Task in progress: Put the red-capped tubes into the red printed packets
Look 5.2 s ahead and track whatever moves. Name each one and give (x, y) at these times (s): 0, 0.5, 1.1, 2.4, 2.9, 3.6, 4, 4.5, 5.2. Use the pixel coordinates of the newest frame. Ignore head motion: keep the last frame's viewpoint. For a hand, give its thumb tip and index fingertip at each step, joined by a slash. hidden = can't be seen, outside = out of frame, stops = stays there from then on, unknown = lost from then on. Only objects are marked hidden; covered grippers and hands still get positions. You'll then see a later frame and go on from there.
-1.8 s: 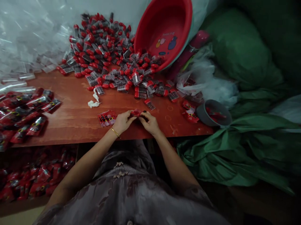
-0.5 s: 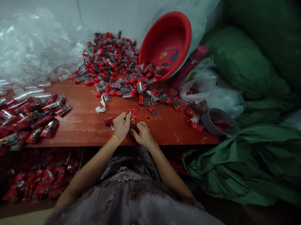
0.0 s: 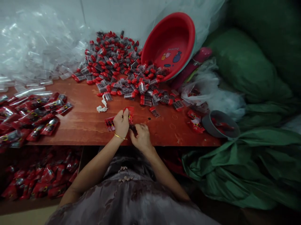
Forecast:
red printed packet: (130, 115) (129, 110) (134, 129) (129, 129) (133, 129) (133, 129) (133, 130) (132, 127) (120, 128)
red-capped clear tube: (133, 129) (142, 123) (144, 122) (144, 122) (151, 133) (143, 136) (142, 138) (138, 133) (123, 132)
left hand: (128, 110)/(128, 118) (128, 104)/(126, 111) (138, 130)/(136, 128) (130, 121)/(127, 126) (134, 122)/(132, 126) (133, 122)/(132, 127) (136, 125)/(135, 130) (137, 125)/(134, 126) (126, 131)/(126, 135)
right hand: (131, 129)/(131, 130) (139, 126)/(141, 126) (142, 128)/(139, 129) (151, 127)/(149, 121) (148, 134)/(149, 133) (142, 137)/(142, 137) (141, 135)/(139, 137) (141, 138)/(141, 130) (129, 138)/(127, 134)

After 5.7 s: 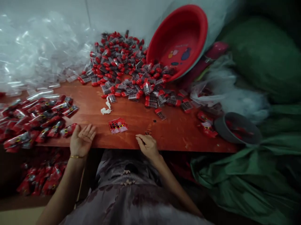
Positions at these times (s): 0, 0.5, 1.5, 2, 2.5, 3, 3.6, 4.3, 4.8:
red printed packet: hidden hidden (130, 120) (130, 120) (130, 120) (135, 118) (135, 121) (133, 122) (135, 126)
red-capped clear tube: (160, 114) (160, 114) (160, 114) (160, 114) (160, 114) (160, 114) (160, 114) (159, 128) (151, 137)
crumpled white tissue: (107, 108) (107, 108) (105, 100) (107, 110) stops
left hand: (80, 125)/(87, 125) (122, 126)/(120, 119) (111, 108)/(111, 104) (130, 121)/(129, 117) (128, 120)/(129, 118) (134, 121)/(132, 114) (136, 120)/(131, 123) (134, 121)/(131, 125) (136, 123)/(133, 126)
right hand: (138, 138)/(135, 137) (140, 138)/(136, 136) (140, 137)/(137, 136) (141, 136)/(137, 136) (141, 136)/(137, 136) (139, 119)/(136, 125) (150, 116)/(146, 116) (157, 128)/(156, 122) (153, 142)/(151, 132)

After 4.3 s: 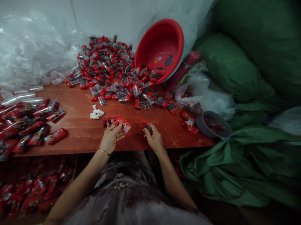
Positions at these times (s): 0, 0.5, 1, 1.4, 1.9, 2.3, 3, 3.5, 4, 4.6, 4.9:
red printed packet: (123, 124) (125, 127) (128, 130) (125, 126) (118, 125) (116, 122) (129, 119) (124, 123) (127, 121) (129, 120) (130, 123)
red-capped clear tube: (148, 128) (140, 137) (138, 137) (134, 133) (127, 132) (130, 132) (134, 131) (130, 136) (132, 134) (133, 133) (136, 136)
left hand: (124, 123)/(121, 127) (125, 125)/(123, 128) (129, 128)/(126, 129) (131, 128)/(128, 128) (126, 125)/(125, 126) (129, 124)/(128, 123) (132, 127)/(133, 132) (134, 126)/(133, 129) (131, 125)/(136, 127) (130, 125)/(137, 127) (134, 130)/(138, 133)
right hand: (146, 129)/(145, 123) (142, 142)/(140, 132) (140, 142)/(137, 132) (135, 137)/(136, 127) (129, 136)/(128, 125) (128, 135)/(130, 127) (132, 136)/(133, 143) (129, 139)/(131, 146) (132, 136)/(133, 142) (133, 134)/(133, 139) (135, 134)/(134, 141)

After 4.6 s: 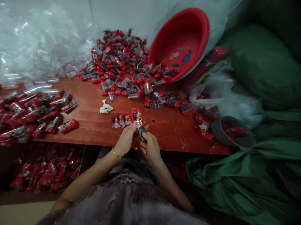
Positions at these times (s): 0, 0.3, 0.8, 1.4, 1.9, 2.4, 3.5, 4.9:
red printed packet: (138, 117) (139, 120) (147, 119) (155, 125) (163, 127) (163, 126) (150, 122) (150, 128)
red-capped clear tube: (142, 131) (146, 135) (154, 139) (179, 163) (195, 165) (198, 160) (161, 141) (150, 130)
left hand: (139, 123)/(146, 125) (143, 128)/(147, 131) (146, 128)/(149, 129) (149, 138)/(150, 132) (156, 138)/(156, 138) (156, 138)/(155, 142) (152, 130)/(148, 134) (146, 134)/(147, 131)
right hand: (141, 132)/(141, 137) (143, 132)/(142, 139) (148, 135)/(145, 142) (159, 140)/(153, 149) (161, 146)/(156, 152) (163, 143)/(159, 150) (149, 135)/(147, 131) (151, 129)/(152, 125)

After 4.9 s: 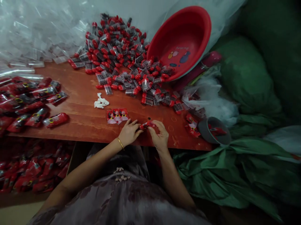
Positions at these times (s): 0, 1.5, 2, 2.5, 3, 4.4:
red printed packet: (146, 126) (149, 128) (145, 121) (140, 125) (142, 125) (133, 121)
red-capped clear tube: (154, 129) hidden (160, 137) (160, 137) (160, 137) (155, 134)
left hand: (142, 131)/(143, 129) (148, 133)/(149, 130) (146, 130)/(146, 129) (140, 130)/(139, 134) (142, 125)/(138, 124) (136, 120)/(133, 125)
right hand: (148, 127)/(149, 123) (158, 123)/(147, 123) (158, 126)/(149, 123) (151, 129)/(150, 130) (147, 126)/(143, 129) (152, 133)/(150, 133)

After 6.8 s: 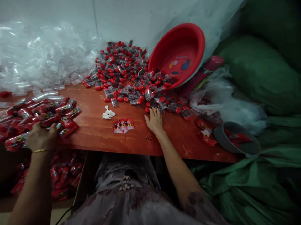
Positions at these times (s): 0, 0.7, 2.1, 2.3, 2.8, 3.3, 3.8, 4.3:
red printed packet: (130, 124) (130, 124) (136, 118) (137, 122) (141, 116) (138, 115) (132, 117) (132, 121)
red-capped clear tube: (151, 108) (150, 112) (151, 110) (151, 110) (151, 110) (151, 110) (150, 110) (149, 119)
right hand: (146, 115)/(149, 108) (148, 116)/(149, 112) (139, 120)/(136, 123) (141, 118)/(136, 121) (144, 116)/(141, 121) (141, 117)/(138, 123) (151, 111)/(151, 108) (152, 122)/(152, 122)

